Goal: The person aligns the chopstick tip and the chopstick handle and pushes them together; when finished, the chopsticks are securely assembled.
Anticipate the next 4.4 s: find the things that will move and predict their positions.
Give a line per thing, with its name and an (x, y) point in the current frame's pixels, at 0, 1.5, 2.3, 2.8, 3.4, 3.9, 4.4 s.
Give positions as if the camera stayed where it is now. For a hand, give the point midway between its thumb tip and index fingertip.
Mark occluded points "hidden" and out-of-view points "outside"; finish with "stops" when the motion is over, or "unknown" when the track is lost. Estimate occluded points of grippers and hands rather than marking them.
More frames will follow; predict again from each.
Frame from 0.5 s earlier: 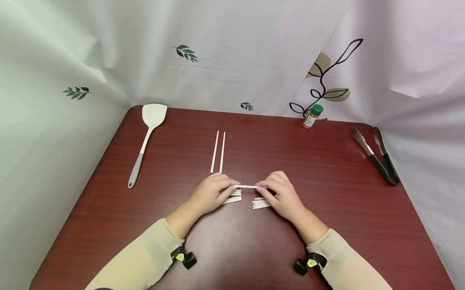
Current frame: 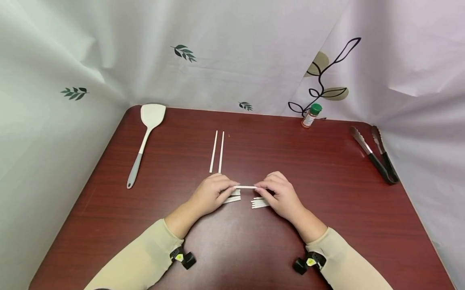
white chopstick handle: (238, 187) (241, 193) (245, 200) (242, 185) (235, 173) (232, 165) (229, 163)
white chopstick tip: (255, 188) (262, 180) (259, 177) (252, 158) (238, 152) (233, 147) (231, 145)
left hand: (234, 189) (239, 197) (242, 209) (239, 196) (232, 184) (230, 176) (228, 175)
right hand: (252, 191) (264, 178) (259, 176) (247, 162) (234, 150) (228, 133) (225, 130)

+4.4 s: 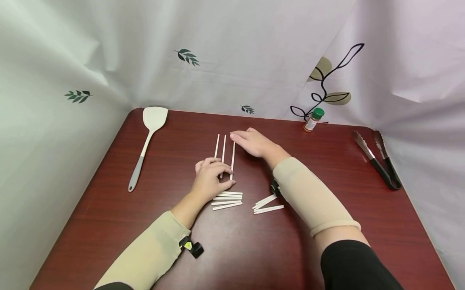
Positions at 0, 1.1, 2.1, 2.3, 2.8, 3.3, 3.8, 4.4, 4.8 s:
white chopstick tip: (266, 199) (266, 199) (266, 199) (266, 199) (269, 206) (265, 209) (267, 199) (263, 187) (260, 190)
left hand: (230, 179) (229, 174) (234, 193) (233, 195) (235, 199) (236, 202) (236, 197) (239, 192) (242, 194)
right hand: (227, 134) (235, 134) (263, 195) (261, 201) (262, 211) (263, 215) (262, 202) (256, 188) (253, 191)

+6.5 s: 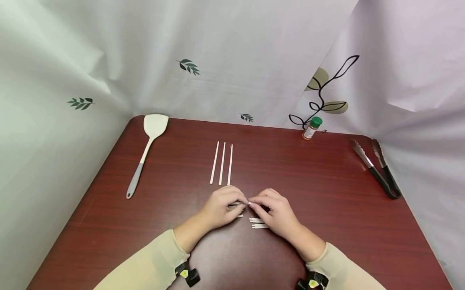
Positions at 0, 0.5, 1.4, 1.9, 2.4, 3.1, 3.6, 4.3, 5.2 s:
white chopstick handle: (238, 203) (237, 203) (241, 197) (246, 198) (240, 182) (237, 176) stops
white chopstick tip: (259, 204) (260, 203) (266, 185) (262, 175) (249, 162) (240, 155) stops
left hand: (243, 207) (244, 204) (240, 203) (243, 204) (237, 190) (235, 185) (236, 186) (239, 187) (237, 196)
right hand: (246, 206) (249, 205) (269, 183) (263, 169) (250, 156) (236, 153) (236, 153) (238, 150) (259, 176)

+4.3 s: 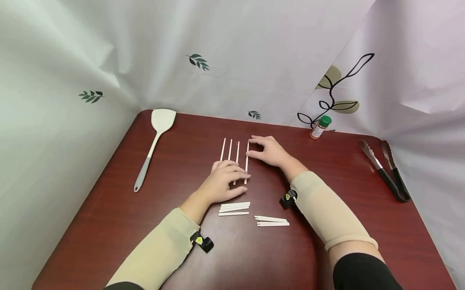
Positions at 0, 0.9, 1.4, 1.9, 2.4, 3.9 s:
white chopstick tip: (270, 217) (270, 217) (270, 217) (270, 217) (270, 217) (270, 208)
left hand: (245, 185) (244, 194) (240, 202) (240, 206) (240, 208) (240, 204)
right hand: (245, 148) (266, 174) (265, 205) (262, 222) (263, 223) (263, 212)

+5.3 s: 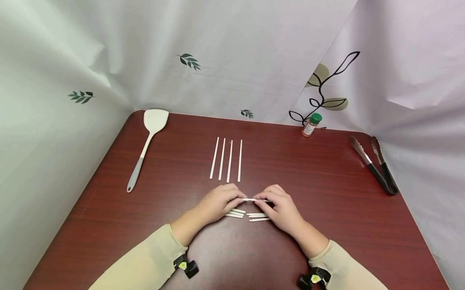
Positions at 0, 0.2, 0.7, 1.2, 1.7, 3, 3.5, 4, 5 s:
white chopstick handle: (239, 199) (239, 198) (238, 201) (238, 201) (239, 201) (244, 207) (251, 199) (252, 185) (250, 174)
white chopstick tip: (262, 200) (262, 199) (261, 201) (261, 201) (261, 202) (264, 191) (266, 172) (260, 161) (253, 152)
left hand: (242, 202) (242, 203) (241, 204) (242, 205) (243, 207) (244, 210) (247, 207) (248, 191) (245, 180)
right hand: (252, 203) (252, 203) (252, 204) (251, 205) (251, 205) (267, 188) (269, 167) (260, 156) (253, 143)

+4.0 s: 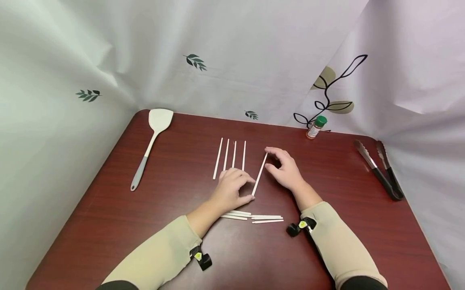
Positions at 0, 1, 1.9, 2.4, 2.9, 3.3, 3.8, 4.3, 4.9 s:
white chopstick handle: (256, 186) (254, 175) stops
white chopstick tip: (264, 163) (257, 154) stops
left hand: (252, 192) (249, 182) (249, 181) (248, 192) (237, 208) (236, 217) (237, 216) (237, 218) (238, 211)
right hand: (264, 157) (258, 144) (263, 148) (262, 186) (263, 213) (263, 220) (264, 226) (264, 221) (263, 209)

